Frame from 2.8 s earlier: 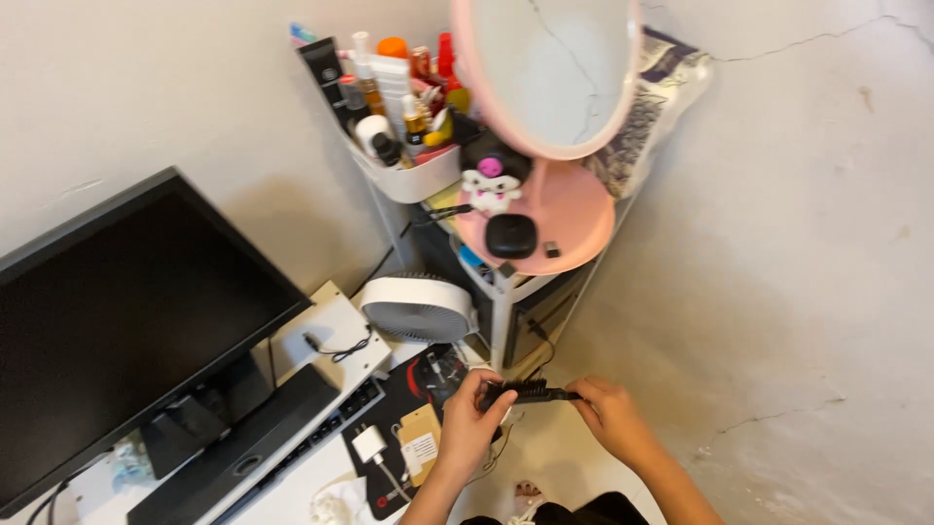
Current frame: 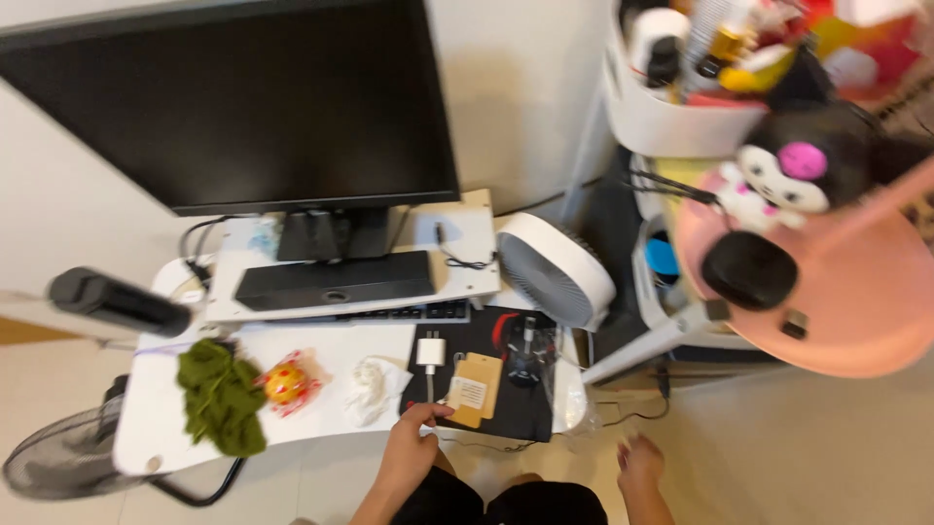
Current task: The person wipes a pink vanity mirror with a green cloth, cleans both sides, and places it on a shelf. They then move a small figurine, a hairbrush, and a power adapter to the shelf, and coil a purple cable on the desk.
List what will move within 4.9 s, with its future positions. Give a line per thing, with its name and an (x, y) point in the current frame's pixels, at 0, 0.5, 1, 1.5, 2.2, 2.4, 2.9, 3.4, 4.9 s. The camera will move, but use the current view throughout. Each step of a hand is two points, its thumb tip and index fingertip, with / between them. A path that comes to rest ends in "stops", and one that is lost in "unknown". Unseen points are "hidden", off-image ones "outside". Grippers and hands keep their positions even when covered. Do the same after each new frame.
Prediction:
green cloth: (222, 395) (222, 395) (183, 395) (142, 386) outside stops
purple cable with black power adapter: (168, 347) (168, 347) (168, 347) (168, 347) (162, 351) (83, 355) outside outside (76, 223)
left hand: (426, 440)/(451, 413) (311, 425)/(345, 392) (161, 380)/(159, 357) (201, 417)/(205, 414) (141, 361)/(157, 353) (61, 357)/(67, 358) outside outside (38, 306)/(58, 266)
right hand: (636, 439)/(635, 431) (457, 411)/(446, 402) (269, 369)/(263, 371) (264, 379)/(262, 381) (251, 382)/(249, 386) (229, 379)/(226, 380) outside outside (43, 267)/(62, 212)

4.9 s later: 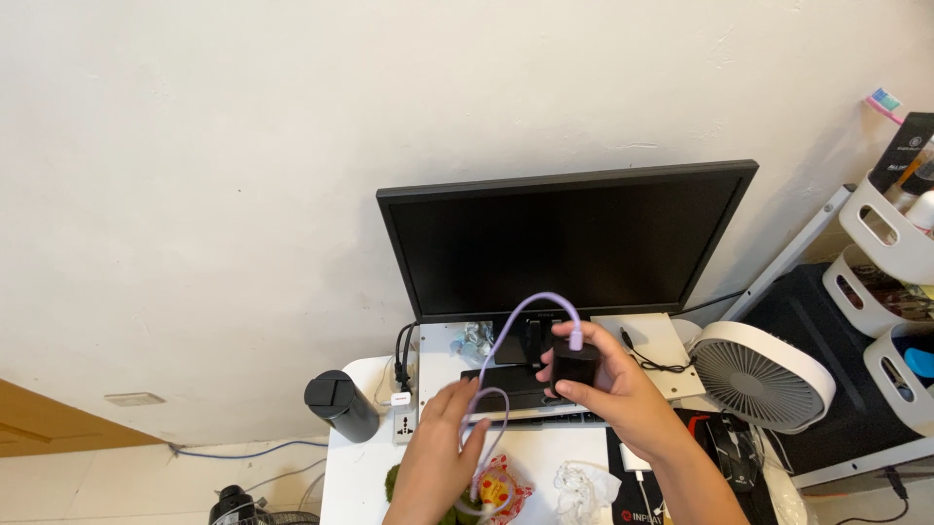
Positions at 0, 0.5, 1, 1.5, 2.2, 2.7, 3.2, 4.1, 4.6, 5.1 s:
purple cable with black power adapter: (543, 347) (537, 366) (496, 376) (506, 353) (506, 377) (526, 375) (507, 351) (524, 333) (560, 380) (480, 267)
left hand: (481, 418)/(479, 381) (560, 400)/(541, 357) (504, 393)/(509, 354) (480, 357)/(476, 367) (483, 353)/(484, 360) (473, 377)/(494, 404) (494, 291)/(503, 233) (522, 311)/(541, 255) (580, 356)/(613, 393) (491, 232)/(511, 194)
right hand: (557, 386)/(552, 339) (561, 365)/(549, 365) (512, 396)/(502, 401) (559, 307)/(549, 299) (542, 367)/(537, 390) (595, 303)/(573, 317) (524, 370)/(516, 393) (579, 411)/(571, 423) (571, 327)/(563, 328) (526, 381)/(505, 368)

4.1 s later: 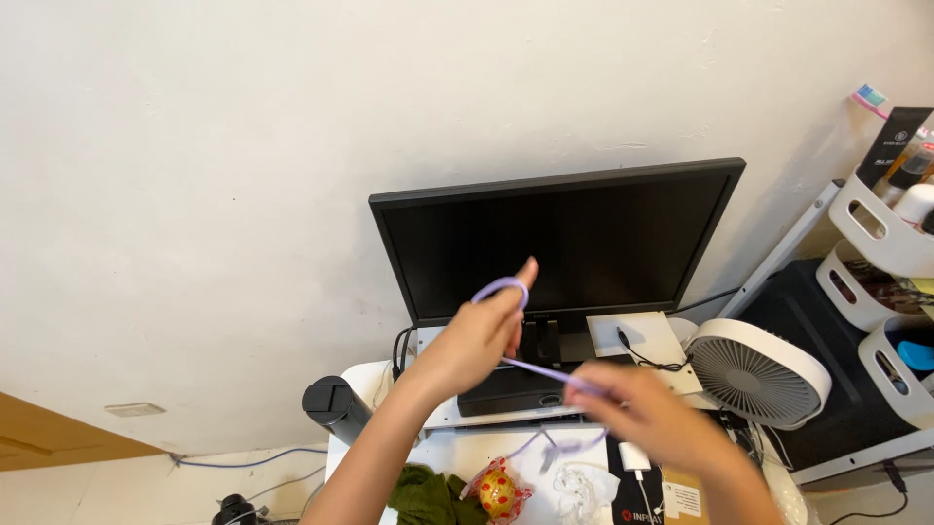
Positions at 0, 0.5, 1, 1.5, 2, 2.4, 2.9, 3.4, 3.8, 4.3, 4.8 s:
purple cable with black power adapter: (514, 330) (545, 374) (470, 266) (534, 362) (524, 303) (477, 241) (559, 337) (548, 297) (500, 289) (561, 338) (494, 275)
left hand: (512, 308)/(530, 254) (567, 350)/(600, 385) (479, 232)/(498, 194) (550, 344)/(588, 371) (504, 242)/(571, 224) (447, 182)/(477, 139) (558, 321)/(590, 333) (525, 242)/(591, 239) (525, 273)/(517, 306) (565, 302)/(598, 360) (489, 258)/(523, 252)
right hand: (571, 406)/(564, 418) (561, 324)/(553, 325) (519, 378)/(499, 366) (567, 320)/(564, 293) (538, 356)/(519, 349) (522, 402)/(494, 391) (618, 305)/(603, 302) (530, 336)/(502, 351) (554, 399)/(526, 380) (585, 348)/(549, 316) (515, 399)/(495, 382)

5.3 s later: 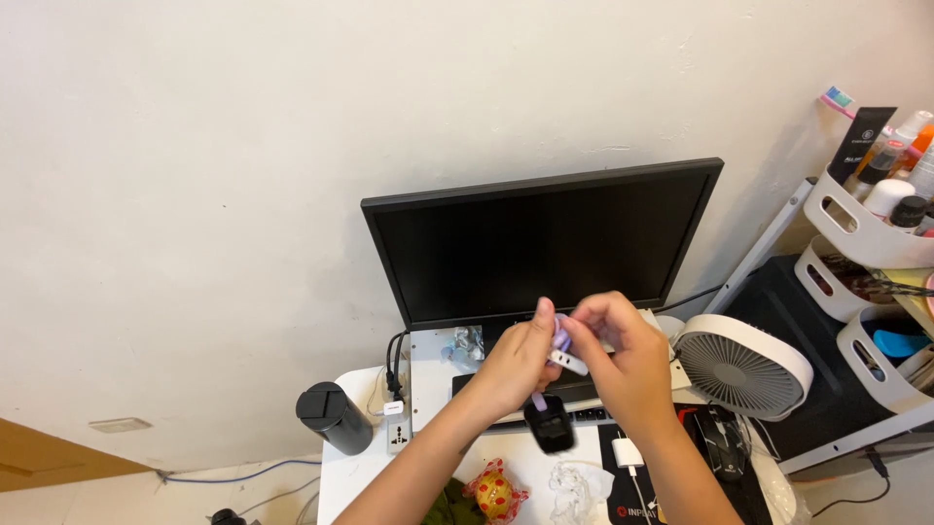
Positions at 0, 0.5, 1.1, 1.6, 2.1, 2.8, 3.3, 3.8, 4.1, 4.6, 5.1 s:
purple cable with black power adapter: (555, 359) (545, 333) (546, 335) (550, 346) (543, 314) (541, 314) (538, 342) (555, 352) (550, 370) (547, 361) (560, 359)
left hand: (554, 305)/(551, 368) (558, 321)/(561, 337) (572, 346)/(565, 341) (560, 328)/(581, 364) (565, 315)/(578, 303) (565, 317)/(573, 296) (590, 368)/(551, 319) (576, 358)/(569, 298) (563, 344)/(561, 343) (553, 329)/(545, 338) (550, 317)/(550, 329)
right hand: (566, 326)/(569, 331) (578, 341)/(574, 347) (610, 353)/(608, 353) (627, 360)/(625, 357) (595, 352)/(580, 353) (541, 357)/(535, 318) (560, 337)/(554, 349) (550, 360)/(543, 345) (562, 353)/(561, 370) (542, 360)/(539, 359) (558, 352)/(556, 347)

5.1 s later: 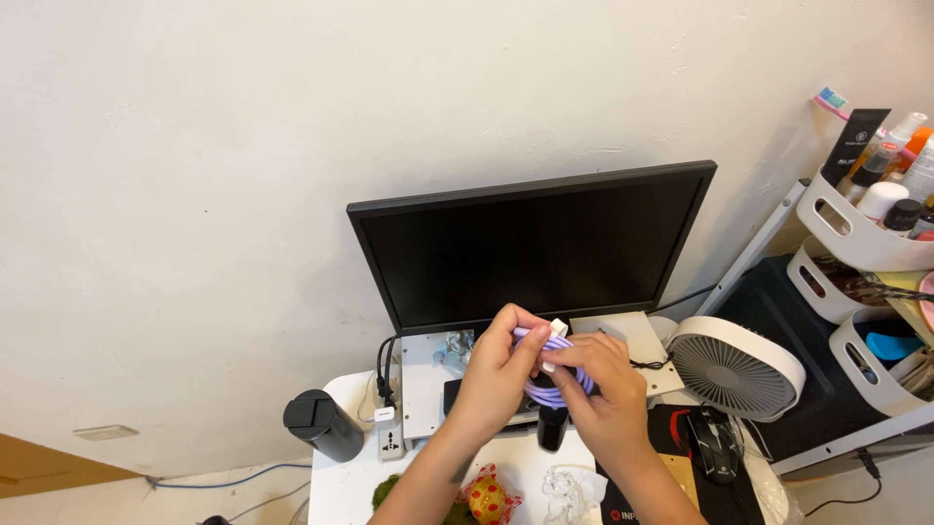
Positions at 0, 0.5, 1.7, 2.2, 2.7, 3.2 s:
purple cable with black power adapter: (552, 370) (544, 360) (557, 396) (559, 394) (549, 400) (544, 398)
left hand: (542, 327)/(541, 339) (535, 332)/(546, 320) (558, 361)/(563, 363) (559, 372)/(564, 364) (546, 369)/(551, 371) (544, 365)/(536, 390)
right hand: (550, 363)/(548, 358) (553, 369)/(549, 374) (606, 351)/(605, 352) (562, 356)/(561, 360) (550, 364)/(542, 366) (548, 397)/(552, 378)

